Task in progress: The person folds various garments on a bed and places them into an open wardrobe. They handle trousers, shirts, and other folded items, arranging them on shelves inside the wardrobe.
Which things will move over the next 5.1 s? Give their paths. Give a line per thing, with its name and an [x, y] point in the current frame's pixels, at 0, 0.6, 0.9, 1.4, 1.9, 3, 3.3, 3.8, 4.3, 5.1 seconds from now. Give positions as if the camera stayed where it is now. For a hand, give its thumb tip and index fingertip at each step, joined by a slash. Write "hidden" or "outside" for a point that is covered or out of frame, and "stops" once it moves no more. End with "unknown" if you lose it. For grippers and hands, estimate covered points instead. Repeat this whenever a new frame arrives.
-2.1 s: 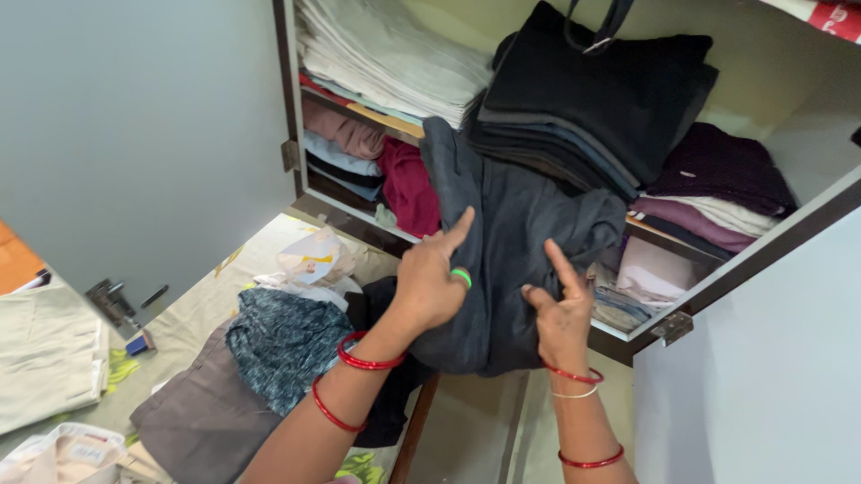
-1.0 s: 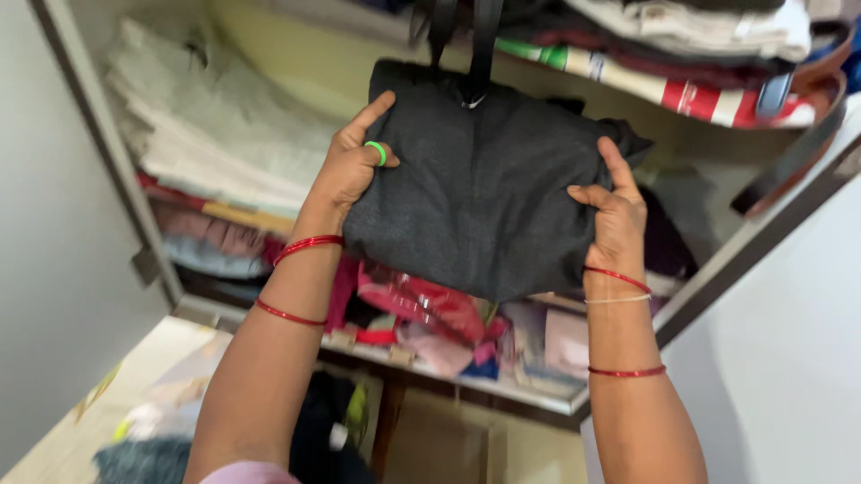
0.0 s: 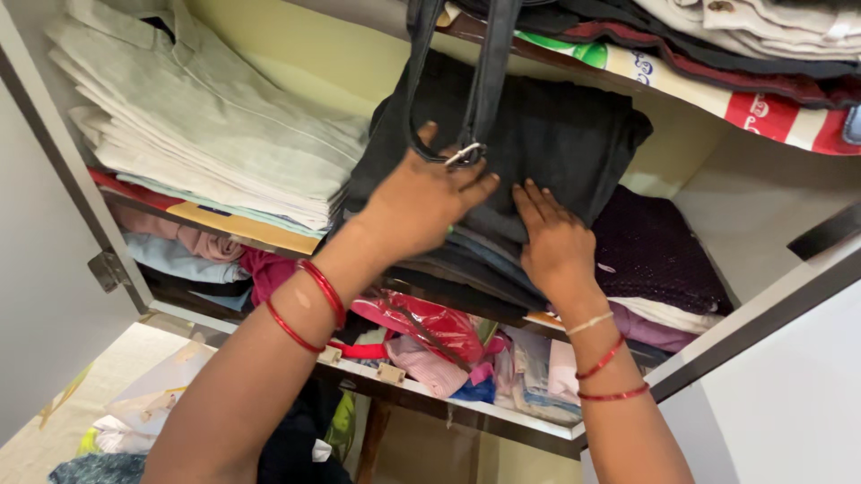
dark grey folded trousers: [504, 151] [499, 143] [484, 160] [484, 160] [484, 160] hidden hidden hidden hidden hidden
left hand: [445, 206]/[487, 173] [427, 221]/[441, 172] [453, 284]/[425, 210] [331, 455]/[336, 388] outside outside outside outside outside outside
right hand: [533, 242]/[517, 184] [543, 261]/[533, 211] [535, 270]/[535, 221] [437, 431]/[467, 384] outside outside outside outside outside outside

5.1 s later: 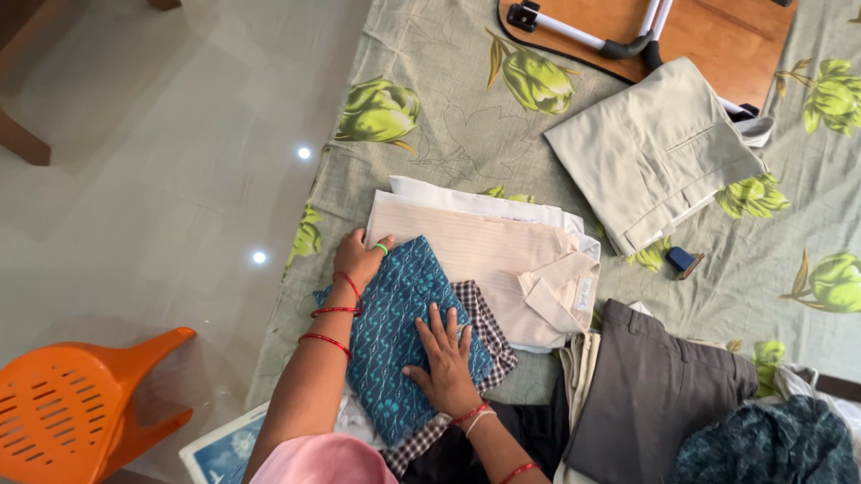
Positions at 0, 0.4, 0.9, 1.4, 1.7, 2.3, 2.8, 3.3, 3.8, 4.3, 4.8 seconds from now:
plain white shirt with red label: hidden hidden [546, 209] [530, 458] [481, 412] [495, 427] [524, 442] outside [434, 450] [461, 448] [462, 444]
white shirt with black label: [484, 203] [483, 199] [530, 212] hidden hidden hidden hidden hidden hidden hidden hidden
peach striped shirt: [484, 258] [487, 260] [538, 277] hidden hidden hidden hidden hidden hidden hidden hidden
teal patterned garment: [401, 336] [401, 336] [419, 353] [383, 302] stops
maroon gingham garment: [487, 336] [487, 336] [485, 305] hidden hidden hidden hidden hidden hidden hidden hidden
left hand: [391, 240]/[370, 236] [407, 226]/[406, 212] [487, 249]/[486, 225] outside outside [443, 476]/[439, 453] [422, 473]/[439, 466] outside [348, 465]/[396, 425] [410, 412]/[410, 385] [413, 411]/[415, 388]
right hand: [405, 371]/[419, 320] [404, 365]/[422, 313] [499, 330]/[484, 304] [562, 438]/[520, 407] [540, 470]/[510, 452] outside [537, 473]/[545, 459] outside outside outside outside

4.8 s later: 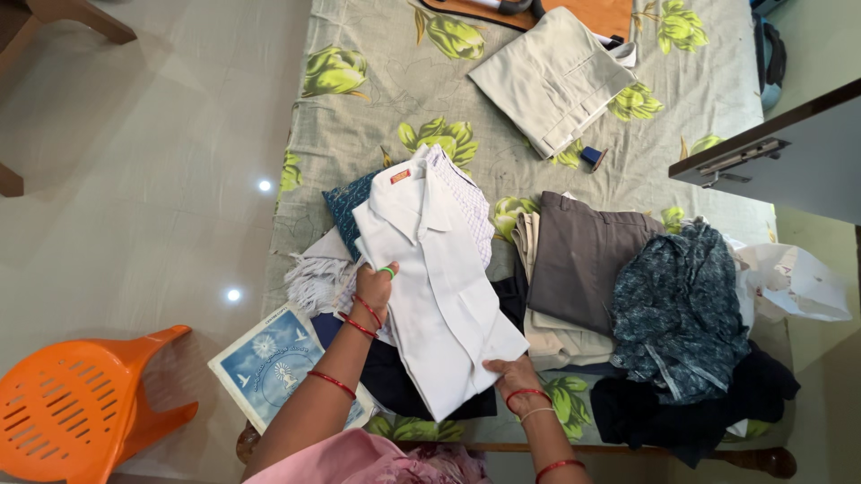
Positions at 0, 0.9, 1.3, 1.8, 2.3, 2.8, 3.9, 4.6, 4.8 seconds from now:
plain white shirt with red label: [437, 289] [562, 330] [678, 399] outside outside outside outside outside outside
left hand: [396, 265]/[395, 252] [503, 281]/[503, 275] [622, 324]/[628, 318] [856, 404]/outside outside outside outside outside outside
right hand: [486, 361]/[491, 340] [611, 402]/[624, 384] outside outside outside outside outside outside outside

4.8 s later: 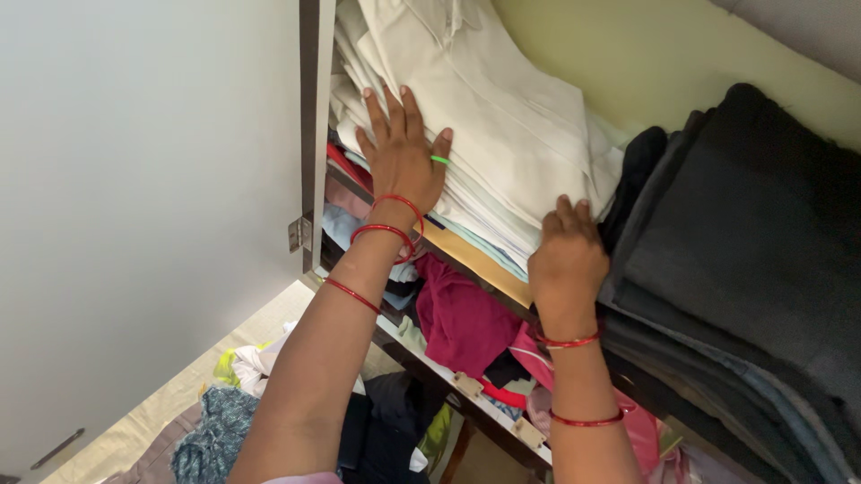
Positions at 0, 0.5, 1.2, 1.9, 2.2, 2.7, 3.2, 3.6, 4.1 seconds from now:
plain white shirt with red label: [491, 108] [473, 144] stops
left hand: [448, 134]/[402, 90] [429, 175]/[393, 140] outside outside outside outside outside outside unknown
right hand: [554, 236]/[551, 215] [498, 278]/[521, 240] outside outside outside outside outside outside unknown

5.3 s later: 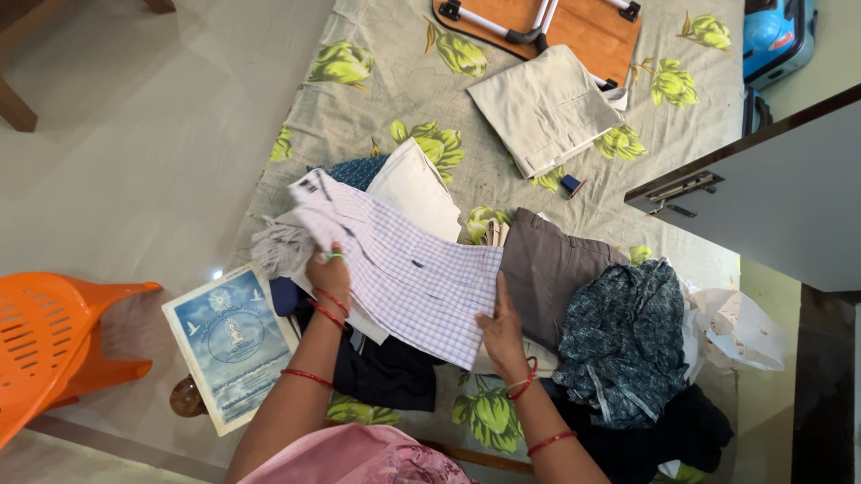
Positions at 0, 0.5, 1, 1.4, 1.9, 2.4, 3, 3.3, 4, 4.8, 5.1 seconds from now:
lilac checked shirt: [404, 269] [470, 277] [605, 320] [738, 389] outside outside outside outside outside hidden hidden
left hand: [337, 243]/[335, 235] [399, 242]/[400, 230] [532, 255]/[535, 245] [653, 307]/[654, 300] outside outside outside outside outside [502, 300]/[498, 292] [396, 335]/[401, 320]
right hand: [478, 317]/[500, 277] [542, 325]/[543, 300] [668, 396]/[679, 369] [787, 479]/[806, 453] outside outside outside outside outside [652, 337]/[596, 326] [559, 313]/[513, 314]

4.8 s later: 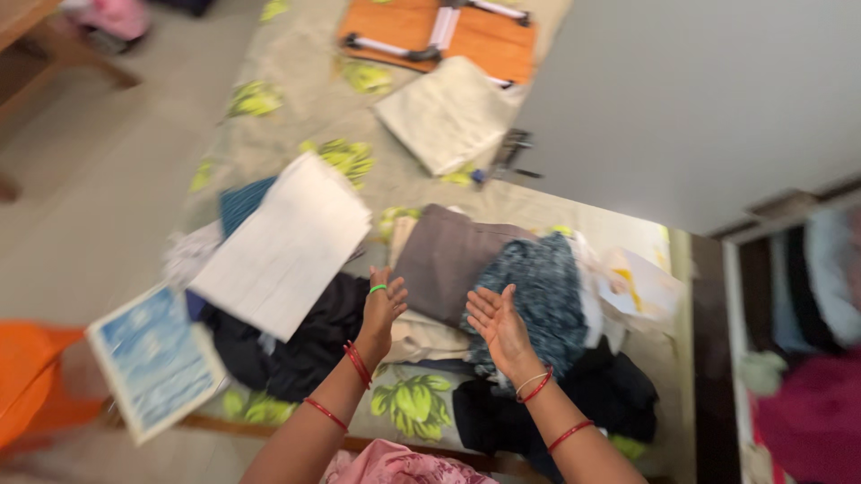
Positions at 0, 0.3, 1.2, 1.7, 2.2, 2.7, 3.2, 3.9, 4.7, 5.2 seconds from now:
white shirt with black label: [285, 245] [285, 245] [285, 245] [288, 232] [291, 213] [323, 154] [488, 287] [494, 315] [512, 307] [554, 311]
left hand: [374, 270]/[388, 270] [276, 311]/[299, 306] [222, 294]/[217, 299] [233, 276]/[217, 264] [250, 256]/[255, 248] [254, 259]/[317, 248] [386, 273]/[407, 276] [431, 278]/[438, 279] [449, 259]/[453, 257] [490, 240]/[496, 235]
right hand: [514, 287]/[479, 290] [429, 277]/[402, 289] [274, 256]/[277, 277] [234, 274]/[253, 270] [263, 238]/[262, 243] [292, 150]/[284, 138] [542, 299]/[540, 284] [571, 357]/[564, 350] [577, 357]/[577, 344] [640, 385]/[650, 365]

